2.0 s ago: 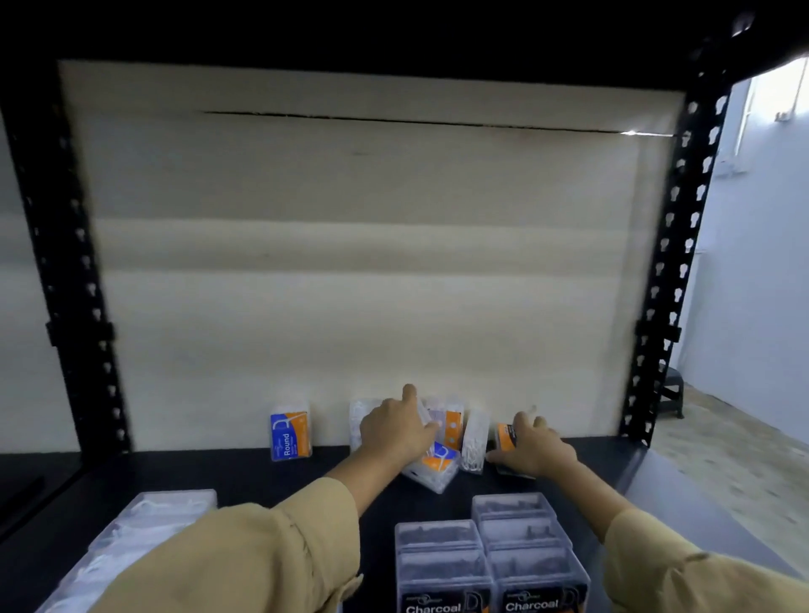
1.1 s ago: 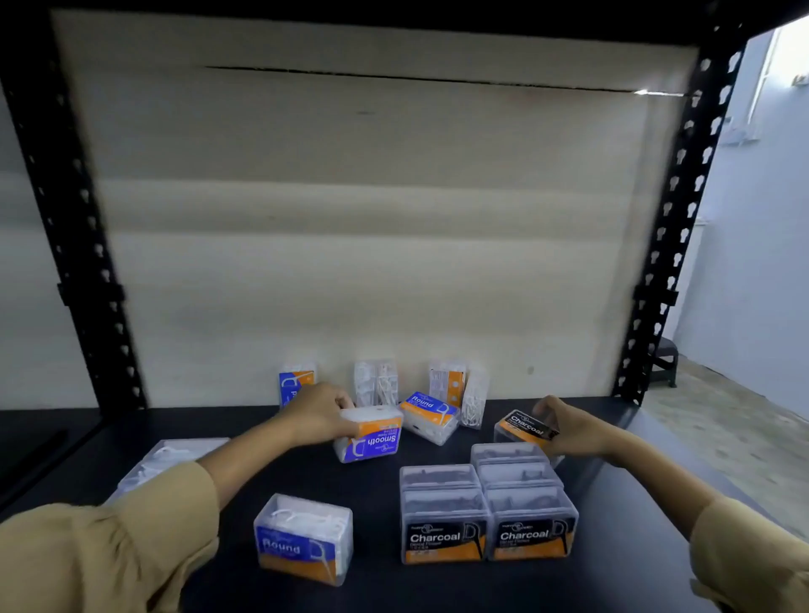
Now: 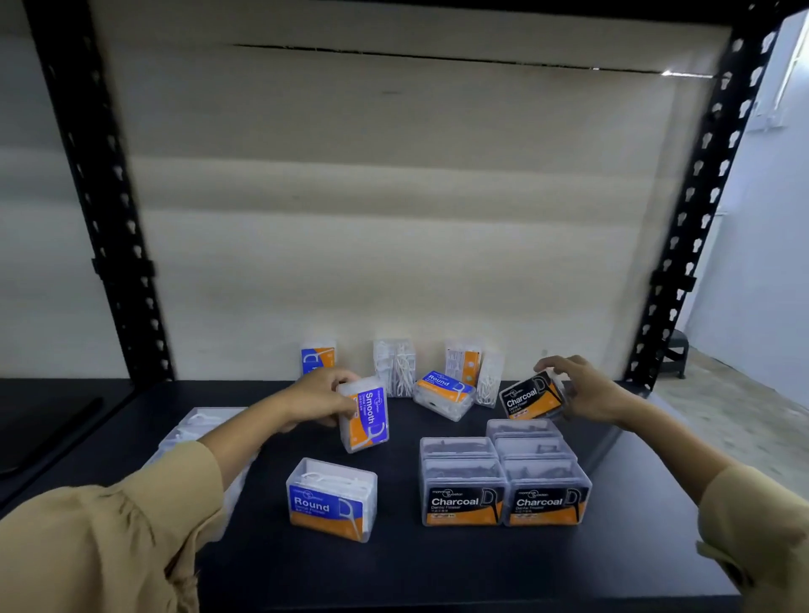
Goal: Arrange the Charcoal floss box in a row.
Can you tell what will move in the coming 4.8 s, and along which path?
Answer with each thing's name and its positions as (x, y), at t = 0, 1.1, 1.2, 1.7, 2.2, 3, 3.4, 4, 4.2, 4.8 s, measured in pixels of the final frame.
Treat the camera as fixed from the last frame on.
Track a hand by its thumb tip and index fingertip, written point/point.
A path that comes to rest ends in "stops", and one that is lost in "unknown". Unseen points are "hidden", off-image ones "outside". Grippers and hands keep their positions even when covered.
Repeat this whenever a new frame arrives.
Smooth floss box: (364, 415) (349, 412) (345, 413) (325, 427) (322, 429) (295, 437) (292, 412) (215, 403) (208, 407) (208, 412)
Charcoal floss box: (532, 397) (506, 406) (491, 405) (435, 423) (437, 426) (438, 431) stops
left hand: (355, 411)/(367, 388) (360, 394)/(364, 381) (354, 394)/(354, 380) (331, 421)/(333, 404) (338, 412)/(350, 392) (312, 417)/(327, 396) (309, 401)/(325, 384) (221, 399)/(246, 386) (212, 398)/(242, 391) (200, 393)/(242, 400)
right hand: (568, 420)/(537, 375) (517, 389)/(520, 379) (504, 388)/(508, 378) (461, 420)/(463, 413) (430, 410)/(416, 393) (437, 419)/(420, 404) (438, 421)/(420, 406) (439, 420)/(419, 407) (444, 420)/(420, 409) (459, 421)/(426, 420)

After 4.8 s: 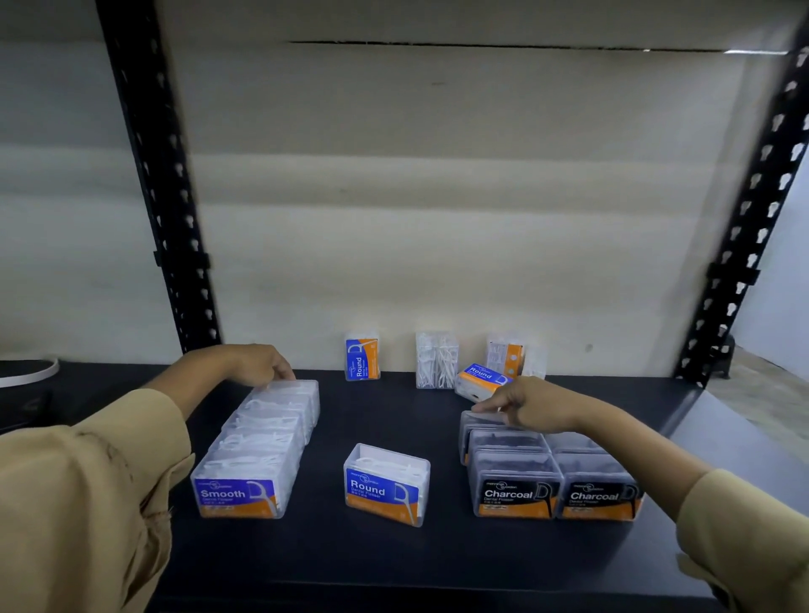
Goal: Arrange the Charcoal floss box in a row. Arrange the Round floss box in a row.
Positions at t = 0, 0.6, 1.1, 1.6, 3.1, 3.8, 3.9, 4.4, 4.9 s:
Smooth floss box: (289, 394) (300, 377) stops
Round floss box: (447, 361) (447, 361) (447, 361) (447, 362) (433, 421) (414, 419) (409, 423) (403, 439) (385, 444)
Round floss box: (363, 358) (363, 358) (361, 347) (360, 351) (368, 395) (368, 394) (369, 394) (381, 411) (379, 422)
left hand: (255, 380)/(292, 388) (348, 343)/(355, 318) (354, 349)/(356, 325) (353, 352)/(354, 332) (389, 387)/(393, 355) (352, 391)/(356, 378) (352, 389)/(357, 378) (364, 407)/(385, 396) (338, 428)/(377, 421)
right hand: (508, 413)/(473, 411) (483, 353)/(463, 348) (444, 363)/(443, 329) (444, 361)/(444, 325) (432, 379)/(441, 383) (434, 424)/(413, 388) (424, 429)/(410, 390) (431, 429)/(417, 413) (432, 432)/(402, 428)

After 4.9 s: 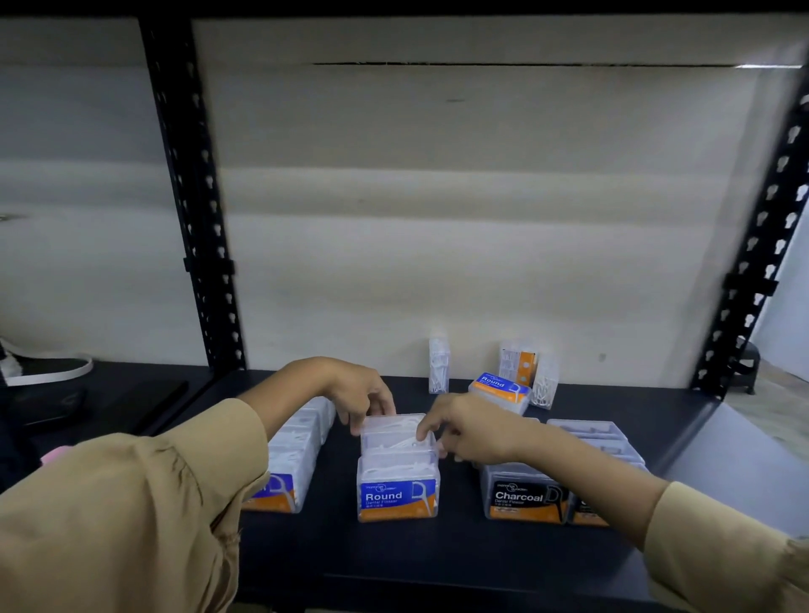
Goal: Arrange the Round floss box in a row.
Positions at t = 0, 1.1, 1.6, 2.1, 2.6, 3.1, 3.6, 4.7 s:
Smooth floss box: (439, 365) (440, 372) (420, 376) (395, 387) (403, 394) (397, 396) (352, 382) (310, 381)
Round floss box: (499, 393) (495, 393) (476, 397) (470, 382) (477, 397) (475, 398) (424, 406) (391, 413)
left hand: (354, 428)/(391, 423) (455, 347)/(432, 333) (413, 360)/(408, 347) (404, 360)/(397, 345) (427, 377)/(425, 350) (395, 387)/(403, 367) (347, 372)/(361, 356) (321, 360)/(341, 358)
right hand: (444, 434)/(416, 430) (493, 399)/(500, 373) (475, 408)/(482, 377) (470, 399)/(477, 351) (481, 398)/(484, 372) (486, 390)/(483, 369) (438, 397)/(432, 384) (415, 395)/(404, 390)

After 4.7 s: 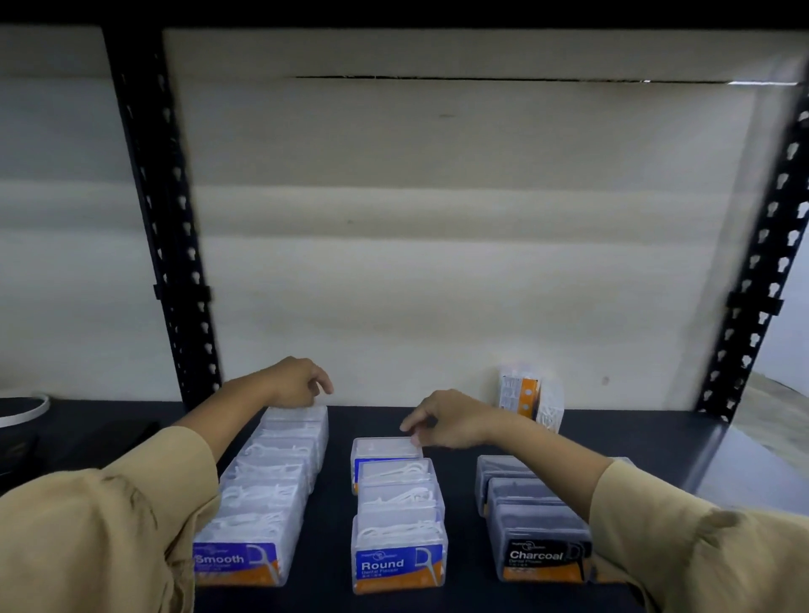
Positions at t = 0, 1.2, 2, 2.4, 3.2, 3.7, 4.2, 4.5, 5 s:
Round floss box: (518, 392) (520, 394) (472, 407) (421, 414) (381, 414) (393, 432) stops
Round floss box: (550, 406) (553, 407) (529, 426) (510, 429) (496, 419) (477, 409) (441, 397) (436, 397) (409, 409)
left hand: (307, 396)/(330, 391) (523, 378)/(533, 355) (465, 395)/(480, 379) (416, 394)/(423, 395) (399, 392)/(401, 371) (428, 434)/(435, 417) (426, 400)/(425, 364) (422, 402)/(429, 372) (397, 414)/(405, 393)
right hand: (413, 435)/(401, 427) (544, 407)/(543, 373) (528, 414)/(527, 397) (514, 414)/(510, 399) (491, 405)/(484, 377) (476, 401)/(481, 374) (452, 401)/(456, 381) (451, 406)/(456, 380) (463, 459)/(469, 426)

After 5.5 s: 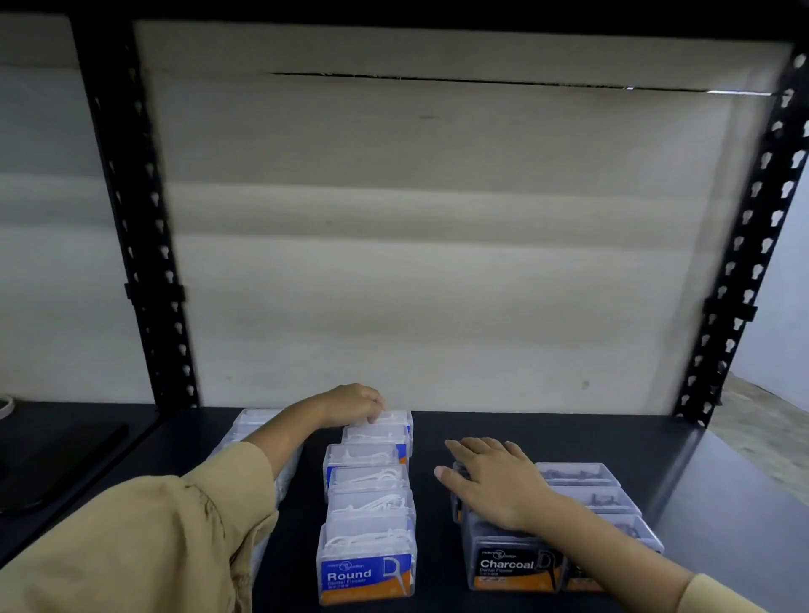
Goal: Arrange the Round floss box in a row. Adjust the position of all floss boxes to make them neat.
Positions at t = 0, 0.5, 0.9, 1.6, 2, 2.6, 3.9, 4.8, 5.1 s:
Charcoal floss box: (459, 490) (459, 490) (459, 490) (459, 490) (536, 498) (514, 490) (613, 478) (602, 479) (602, 479)
Charcoal floss box: (513, 561) (513, 561) (513, 561) (513, 561) (514, 563) (519, 565) (662, 570) (659, 588) (659, 588)
Charcoal floss box: (466, 517) (466, 517) (466, 517) (466, 517) (535, 502) (537, 502) (649, 503) (625, 511) (625, 511)
Charcoal floss box: (616, 545) (616, 545) (616, 545) (616, 545) (632, 586) (631, 591) (765, 586) (767, 599) (767, 599)
Charcoal floss box: (597, 499) (597, 499) (597, 499) (597, 499) (591, 515) (579, 514) (685, 508) (711, 511) (711, 511)
Charcoal floss box: (578, 475) (578, 475) (578, 475) (575, 483) (575, 486) (566, 485) (670, 482) (685, 485) (685, 485)
Round floss box: (367, 566) (367, 566) (367, 566) (367, 566) (367, 566) (367, 566) (367, 566) (367, 566) (387, 587)
Round floss box: (369, 508) (369, 508) (369, 508) (369, 508) (369, 508) (369, 508) (369, 508) (369, 508) (352, 519)
left hand: (378, 418)/(384, 418) (373, 415)/(382, 424) (379, 420)/(391, 428) (506, 456)/(495, 415) (526, 481)/(497, 440) (527, 491)/(500, 450) (648, 496)/(607, 453) (421, 547)/(398, 538) (415, 595)/(379, 555)
right hand: (437, 466)/(445, 435) (443, 470)/(444, 432) (450, 486)/(441, 435) (541, 470)/(536, 432) (594, 479)/(583, 445) (571, 490)/(568, 453) (685, 500)/(675, 462) (437, 496)/(420, 457) (364, 479)/(357, 445)

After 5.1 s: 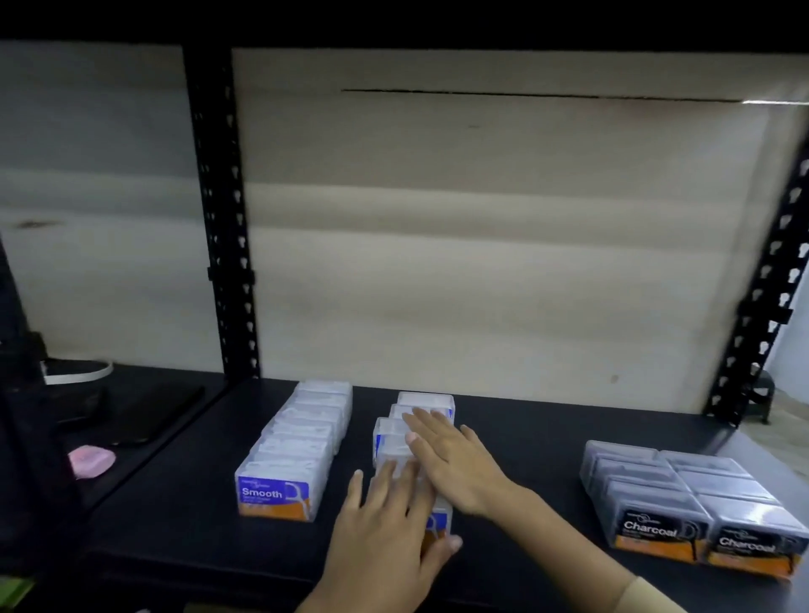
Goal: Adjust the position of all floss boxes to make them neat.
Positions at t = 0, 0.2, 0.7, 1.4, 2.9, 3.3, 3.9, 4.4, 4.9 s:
Round floss box: (430, 517) (421, 520) (378, 522) (407, 509) (420, 505) stops
Round floss box: (398, 469) (398, 471) (361, 472) (399, 463) (434, 459) (421, 461) stops
Round floss box: (396, 446) (393, 446) (407, 464) (488, 507) (498, 513) stops
Round floss box: (391, 428) (388, 428) (393, 430) (464, 465) (482, 466) (495, 465) stops
Round floss box: (401, 411) (401, 411) (401, 411) (401, 411) (401, 411) (425, 430) (419, 430) (416, 430) (425, 437)
Round floss box: (427, 402) (427, 402) (427, 402) (427, 402) (427, 402) (435, 405) (442, 413) (488, 433) (492, 443)
left hand: (454, 524)/(421, 497) (442, 556)/(415, 497) (355, 601)/(356, 489) (411, 508)/(408, 435) (452, 442)/(433, 401) (415, 411)/(428, 391) (409, 413)/(425, 400) (403, 417)/(421, 405) (412, 428)/(435, 420)
right hand: (411, 434)/(404, 408) (401, 428)/(398, 403) (408, 450)/(401, 416) (479, 489)/(471, 444) (471, 450)/(465, 421) (445, 398)/(425, 385) (455, 405)/(434, 393) (513, 422)/(482, 410) (517, 442)/(484, 430)

